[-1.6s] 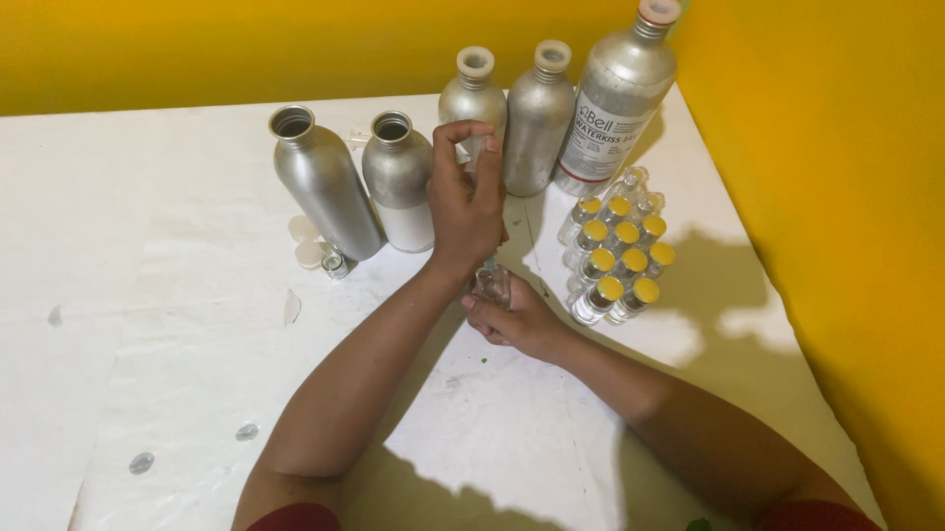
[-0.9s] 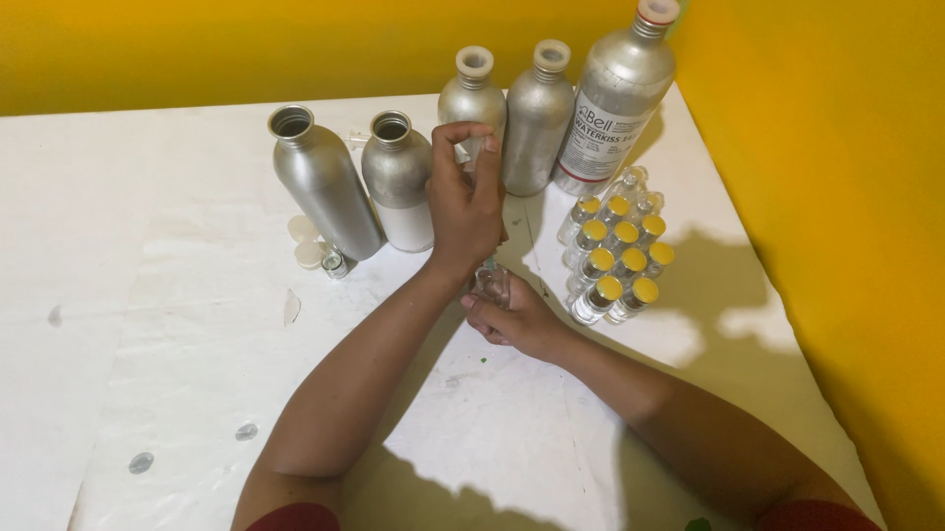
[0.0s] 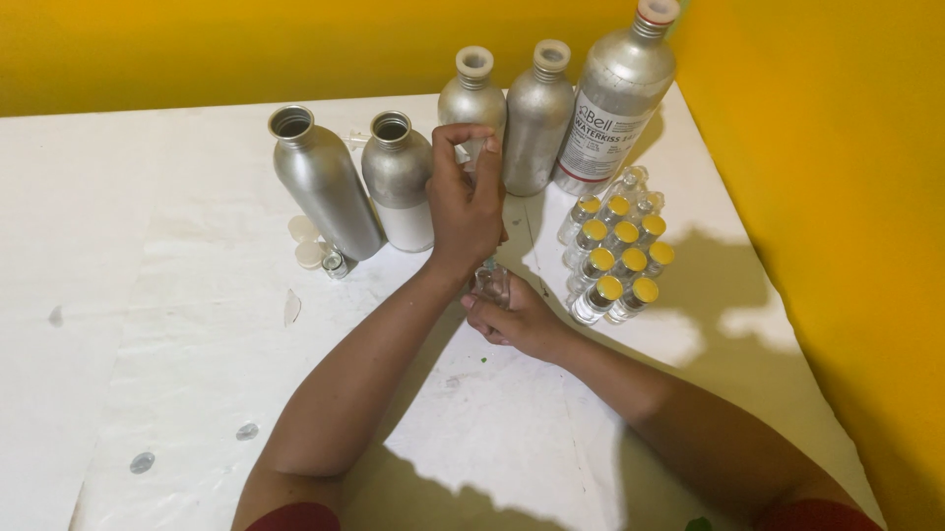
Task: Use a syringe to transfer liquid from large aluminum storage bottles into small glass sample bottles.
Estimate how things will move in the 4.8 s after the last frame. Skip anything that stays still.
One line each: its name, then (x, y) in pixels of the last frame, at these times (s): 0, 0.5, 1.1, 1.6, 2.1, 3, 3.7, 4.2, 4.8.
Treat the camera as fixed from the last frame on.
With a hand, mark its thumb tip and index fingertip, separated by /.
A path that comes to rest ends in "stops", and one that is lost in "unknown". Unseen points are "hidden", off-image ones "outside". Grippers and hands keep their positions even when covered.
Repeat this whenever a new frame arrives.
clear plastic syringe with green needle hub: (475, 186) (474, 186) (475, 186) (474, 186) (475, 188) (335, 133) (148, 43) (235, 48) (223, 47)
left hand: (480, 146)/(485, 133) (481, 146)/(487, 135) (481, 146)/(487, 135) (480, 148)/(485, 137) (481, 146)/(487, 137) (285, 68)/(247, 41) (38, 3)/outside (173, 7)/outside (162, 11)/(218, 3)
right hand: (464, 303)/(486, 317) (463, 300)/(483, 319) (463, 302)/(483, 318) (464, 302)/(482, 317) (462, 299)/(484, 322) (460, 311)/(472, 302) stops

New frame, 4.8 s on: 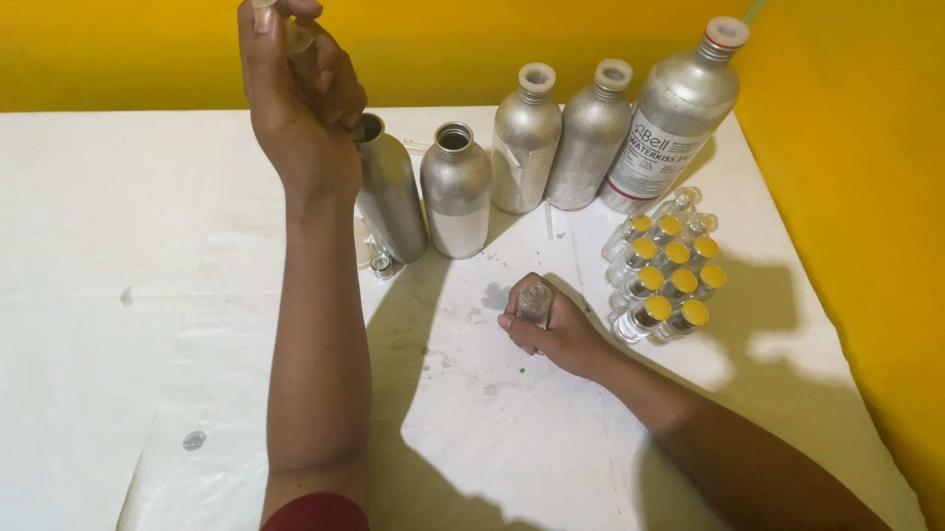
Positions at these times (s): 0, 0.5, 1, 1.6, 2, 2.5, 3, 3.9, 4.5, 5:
clear plastic syringe with green needle hub: (310, 62) (319, 58) (327, 59) (331, 54) (331, 55) (330, 58) (323, 59) (321, 63) (326, 53) (313, 58)
left hand: (261, 28)/(309, 22) (267, 18)/(322, 11) (290, 19)/(336, 7) (285, 4)/outside (281, 5)/outside (276, 9)/outside (268, 14)/outside (264, 15)/outside (267, 6)/outside (246, 22)/outside

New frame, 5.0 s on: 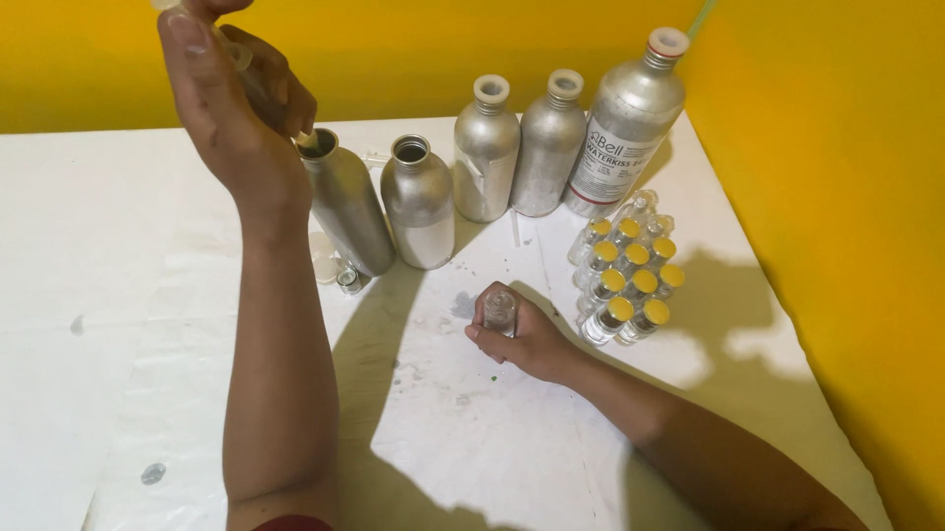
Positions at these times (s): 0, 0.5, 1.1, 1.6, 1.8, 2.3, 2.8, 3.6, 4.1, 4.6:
clear plastic syringe with green needle hub: (251, 80) (221, 190) (484, 166) (486, 172) (485, 171) stops
left hand: (173, 47)/(245, 5) (208, 215)/(95, 228) (469, 128)/(472, 79) (474, 134)/(481, 95) (469, 134)/(477, 92) (453, 125)/(462, 81) (453, 128)/(465, 87) (454, 129)/(466, 89) stops

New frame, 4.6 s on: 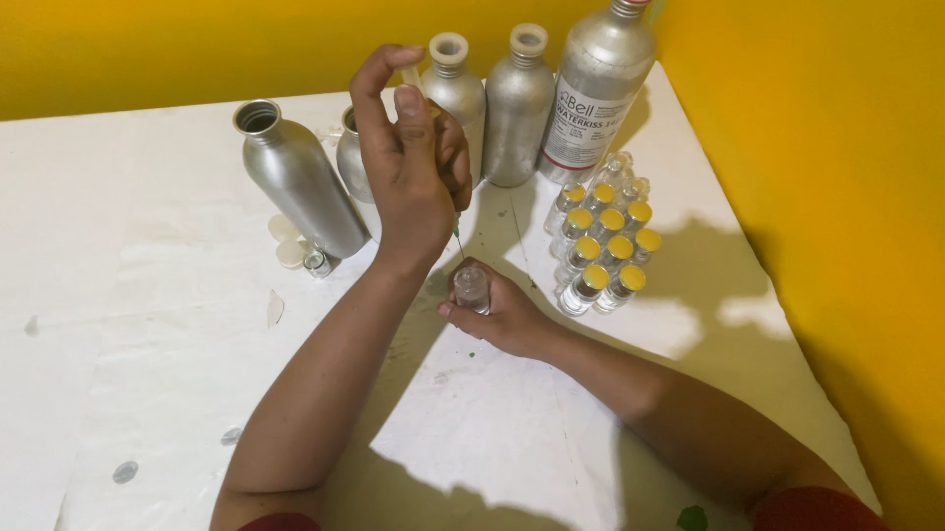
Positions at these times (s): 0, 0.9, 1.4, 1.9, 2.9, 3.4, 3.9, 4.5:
clear plastic syringe with green needle hub: (433, 143) (443, 152) (453, 165) (452, 167) (448, 164) (444, 165) (439, 170) (402, 149)
left hand: (401, 98)/(417, 57) (423, 113)/(432, 72) (435, 124)/(440, 89) (435, 124)/(440, 91) (414, 115)/(428, 93) (410, 118)/(424, 92) (406, 124)/(421, 104) (349, 96)/(358, 63)
right hand: (448, 313)/(454, 301) (447, 307)/(454, 295) (457, 298)/(456, 288) stops

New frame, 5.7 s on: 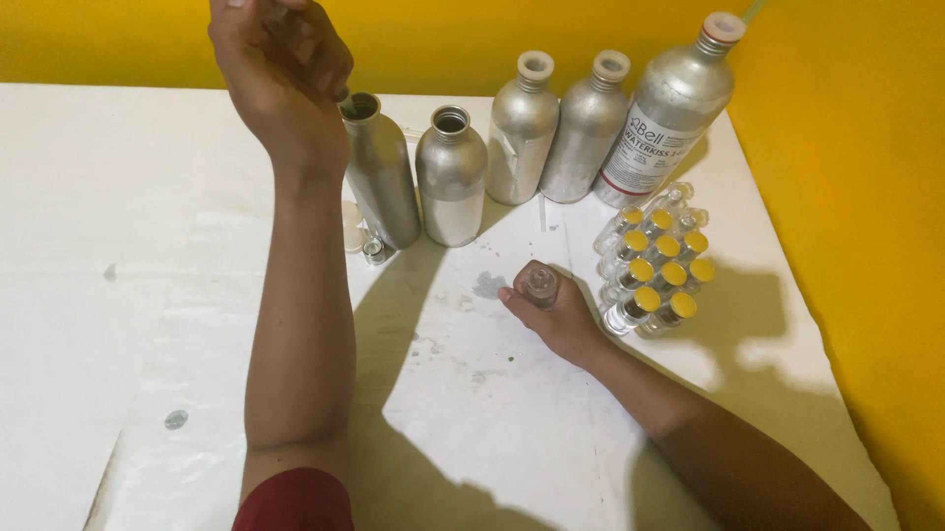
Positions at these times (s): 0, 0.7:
left hand: (244, 7)/(284, 13) outside

